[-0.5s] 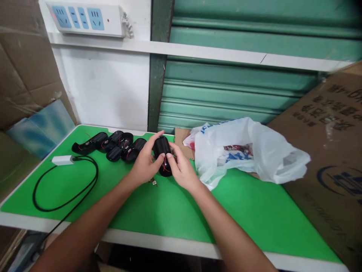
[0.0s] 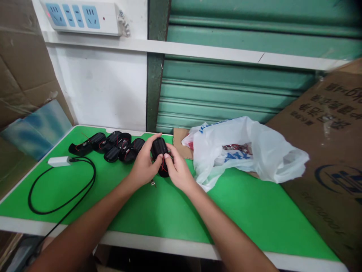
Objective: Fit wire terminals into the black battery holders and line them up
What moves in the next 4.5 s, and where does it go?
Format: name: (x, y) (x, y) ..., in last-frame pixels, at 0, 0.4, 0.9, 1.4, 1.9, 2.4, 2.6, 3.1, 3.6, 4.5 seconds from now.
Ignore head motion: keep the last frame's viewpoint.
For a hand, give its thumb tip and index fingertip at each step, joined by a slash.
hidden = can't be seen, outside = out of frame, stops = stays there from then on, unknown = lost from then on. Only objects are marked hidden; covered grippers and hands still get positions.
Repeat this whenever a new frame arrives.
black battery holder: (161, 156) (160, 157) (160, 156) (158, 156) (158, 156) (160, 157) (158, 158) (157, 161) (155, 161) (155, 157)
left hand: (162, 154)/(161, 135) (160, 155)/(161, 136) (159, 155)/(161, 137) (159, 155)/(161, 136) (159, 156)/(160, 136) (156, 140)/(163, 139) (156, 139)/(167, 144) (159, 143)/(160, 151) (157, 143)/(160, 148) (154, 139)/(161, 141)
right hand: (165, 154)/(161, 144) (165, 154)/(160, 144) (164, 154)/(159, 144) (163, 153)/(159, 144) (162, 154)/(158, 145) (163, 152)/(164, 149) (160, 156)/(164, 156) (164, 159)/(161, 160) (162, 158)/(159, 160) (161, 157)/(166, 142)

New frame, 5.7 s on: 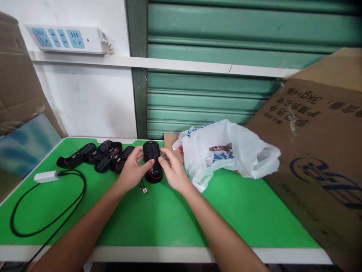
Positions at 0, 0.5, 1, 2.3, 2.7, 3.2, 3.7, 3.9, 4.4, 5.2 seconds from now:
black battery holder: (152, 161) (152, 161) (152, 162) (151, 161) (159, 158) (167, 155) (165, 156) (165, 156) (158, 159) (153, 161)
left hand: (158, 162)/(151, 150) (157, 160)/(151, 150) (155, 160)/(150, 152) (157, 162)/(153, 156) (144, 149)/(147, 151) (171, 242)/(150, 227) (164, 255)/(146, 240) (163, 236)/(147, 233) (152, 161)/(152, 147) (154, 160)/(149, 144)
right hand: (160, 159)/(156, 151) (157, 159)/(154, 151) (156, 160)/(154, 151) (156, 161)/(151, 151) (164, 157)/(159, 147) (167, 155)/(163, 150) (166, 156)/(161, 151) (166, 156)/(161, 150) (160, 159)/(158, 151) (156, 160)/(154, 151)

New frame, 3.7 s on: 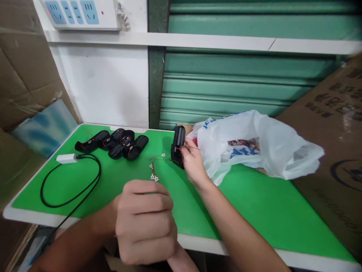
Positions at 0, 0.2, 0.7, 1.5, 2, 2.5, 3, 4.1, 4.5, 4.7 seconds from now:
black battery holder: (178, 146) (179, 146) (171, 148) (165, 150) (165, 149) (167, 147) (175, 142) (185, 138) stops
left hand: (181, 243)/(160, 226) (180, 225)/(161, 219) (165, 150)/(166, 136) (167, 150)/(162, 133) (165, 150)/(161, 135) (148, 136)/(156, 131) (151, 139)/(160, 138) (178, 177)/(173, 181) (182, 193)/(177, 195) (182, 195)/(177, 196)
right hand: (180, 146)/(174, 141) (179, 146)/(174, 140) (173, 148)/(171, 140) (169, 150)/(167, 141) (167, 151)/(165, 142) (170, 146)/(170, 143) (179, 142)/(180, 141) (190, 138)/(192, 137) stops

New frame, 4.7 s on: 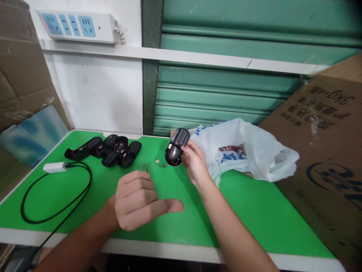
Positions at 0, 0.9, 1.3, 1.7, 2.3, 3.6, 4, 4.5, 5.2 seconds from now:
black battery holder: (177, 147) (175, 147) (169, 149) (162, 156) stops
left hand: (176, 203)/(170, 204) (160, 165)/(156, 169) (156, 152)/(153, 155) (163, 160)/(157, 142) (160, 157)/(160, 144) (158, 156)/(163, 146) (160, 155)/(161, 144) stops
right hand: (181, 147)/(182, 144) (179, 147)/(181, 145) (174, 149)/(174, 145) (166, 155)/(166, 149) stops

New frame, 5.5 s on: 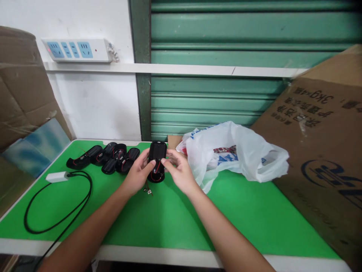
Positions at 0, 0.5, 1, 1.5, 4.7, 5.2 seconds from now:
left hand: (158, 160)/(158, 148) (156, 160)/(158, 150) (158, 160)/(158, 151) (156, 159)/(158, 153) (150, 161)/(158, 165) (141, 158)/(156, 174)

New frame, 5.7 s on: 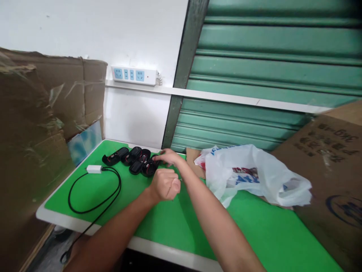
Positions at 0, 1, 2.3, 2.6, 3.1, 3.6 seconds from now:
black battery holder: (152, 165) (180, 176) (170, 164) (176, 170) (165, 166) (150, 179)
left hand: (178, 180)/(176, 196) (180, 163)/(188, 171) (166, 156)/(172, 152) (173, 161)/(179, 159) (171, 161)/(171, 162) (152, 174)/(153, 173)
right hand: (152, 161)/(157, 156) (186, 164)/(185, 157) (184, 172)/(180, 170) (184, 171)/(182, 168) (182, 173)/(181, 166) (181, 174)/(179, 164)

